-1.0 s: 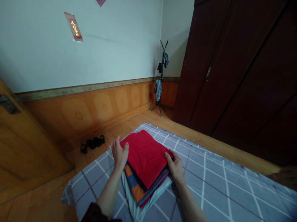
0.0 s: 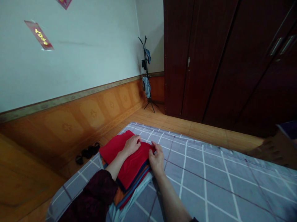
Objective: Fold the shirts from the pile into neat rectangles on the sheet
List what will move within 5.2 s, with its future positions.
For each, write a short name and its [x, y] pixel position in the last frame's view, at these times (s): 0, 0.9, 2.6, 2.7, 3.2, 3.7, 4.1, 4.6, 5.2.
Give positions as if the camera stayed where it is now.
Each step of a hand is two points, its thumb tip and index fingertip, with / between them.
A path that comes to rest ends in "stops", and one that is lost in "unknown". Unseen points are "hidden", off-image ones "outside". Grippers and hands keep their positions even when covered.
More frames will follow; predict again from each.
left hand: [138, 143]/[142, 143] [134, 154]/[139, 150] [131, 148]/[130, 149] [134, 149]/[132, 151] [137, 149]/[136, 151] [140, 149]/[140, 148] [125, 154]/[122, 159] [125, 143]/[125, 139] [119, 147]/[121, 148]
right hand: [151, 151]/[151, 142] [145, 154]/[143, 150] [141, 150]/[139, 153] [141, 150]/[139, 153] [141, 150]/[140, 153] [143, 146]/[143, 150] [145, 145]/[145, 149] [140, 187]/[140, 187] [142, 174]/[143, 174]

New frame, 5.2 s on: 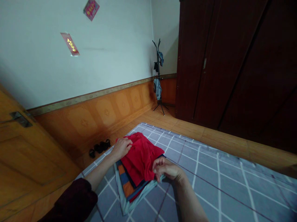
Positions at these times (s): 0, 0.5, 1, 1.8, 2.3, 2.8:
bright red shirt: [142, 157] [140, 157] [140, 159] [143, 157] [106, 169] [47, 187]
left hand: [131, 145]/[133, 146] [139, 144]/[140, 144] [140, 146]/[141, 147] [136, 152]/[136, 153] unknown
right hand: [153, 172]/[153, 173] [152, 158]/[149, 159] [158, 146]/[156, 144] [157, 145]/[156, 149] [157, 147]/[155, 151] [162, 147]/[160, 148]

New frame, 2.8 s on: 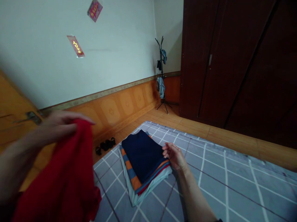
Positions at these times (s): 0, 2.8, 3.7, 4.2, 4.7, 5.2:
bright red shirt: [65, 179] hidden [117, 160] [124, 162] [116, 167] [106, 172]
navy blue shirt: [143, 154] hidden [135, 169] [137, 175] [129, 176] [119, 177]
orange and blue striped shirt: [134, 179] [134, 179] [149, 162] [155, 156] [145, 167] [132, 179]
right hand: [167, 145]/[165, 145] [164, 146]/[162, 146] [154, 153]/[151, 155] [159, 146]/[156, 150] [161, 149]/[160, 152] [153, 163]/[154, 164]

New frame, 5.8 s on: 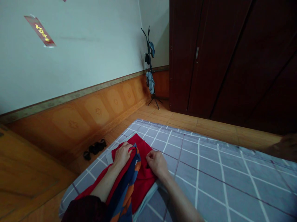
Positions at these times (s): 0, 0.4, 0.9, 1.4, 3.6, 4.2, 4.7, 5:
bright red shirt: [104, 182] [105, 181] [104, 180] [102, 183] [106, 177] [93, 177] [98, 176] [98, 177]
navy blue shirt: [120, 191] [122, 193] [122, 195] [122, 200] [128, 160] [131, 163] [118, 153] [118, 152]
orange and blue striped shirt: [131, 185] [126, 205] [128, 204] [127, 206] [123, 181] [126, 178] [132, 180] [133, 180]
darker red shirt: [144, 170] [143, 174] [143, 178] [143, 179] [130, 196] [138, 175] [136, 189] [135, 189]
pale blue shirt: [146, 199] [146, 199] [146, 199] [146, 199] [156, 172] [154, 169] [154, 175] [153, 175]
left hand: [131, 149]/[134, 149] [134, 153]/[139, 151] [137, 156]/[142, 155] [135, 155]/[141, 153] [123, 133]/[127, 133] [141, 143]/[140, 145] [146, 156]/[151, 158] [146, 158]/[151, 160]
right hand: [149, 157]/[146, 159] [150, 155]/[149, 146] [151, 151]/[147, 147] [148, 152]/[147, 154] [170, 143]/[169, 147] [158, 148]/[159, 143] [159, 148]/[158, 140] [159, 152]/[154, 143]

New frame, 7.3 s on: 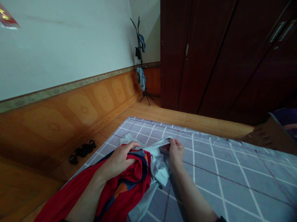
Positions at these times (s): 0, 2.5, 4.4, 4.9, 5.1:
bright red shirt: [81, 191] hidden hidden [123, 142] [120, 149]
navy blue shirt: [144, 168] hidden hidden [117, 208] outside
orange and blue striped shirt: [123, 187] hidden hidden [112, 219] [112, 209]
darker red shirt: [132, 199] hidden hidden [136, 178] [135, 184]
pale blue shirt: [157, 170] hidden hidden [116, 214] outside
right hand: [172, 137]/[171, 141] outside/[87, 176] [191, 213]/[181, 199] [190, 216]/[181, 201] [190, 218]/[181, 204]

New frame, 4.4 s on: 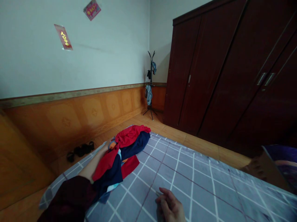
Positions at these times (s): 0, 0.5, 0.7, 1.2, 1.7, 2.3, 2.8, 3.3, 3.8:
bright red shirt: hidden [125, 139] [122, 143] [123, 150] [121, 151] [138, 161] [142, 163] [142, 166] [145, 164]
navy blue shirt: hidden [121, 157] [109, 168] [87, 193] stops
orange and blue striped shirt: hidden [106, 193] [108, 183] [105, 150] stops
darker red shirt: hidden [129, 166] [127, 168] hidden hidden [88, 166] stops
pale blue shirt: hidden [112, 180] [99, 189] [101, 201] stops
right hand: [162, 194]/[159, 190] [161, 194]/[158, 192] [160, 194]/[157, 192] [159, 196]/[156, 193] [157, 197]/[156, 191] [164, 201]/[158, 192] [172, 189]/[166, 190] [185, 185]/[181, 185] [189, 184]/[185, 187]

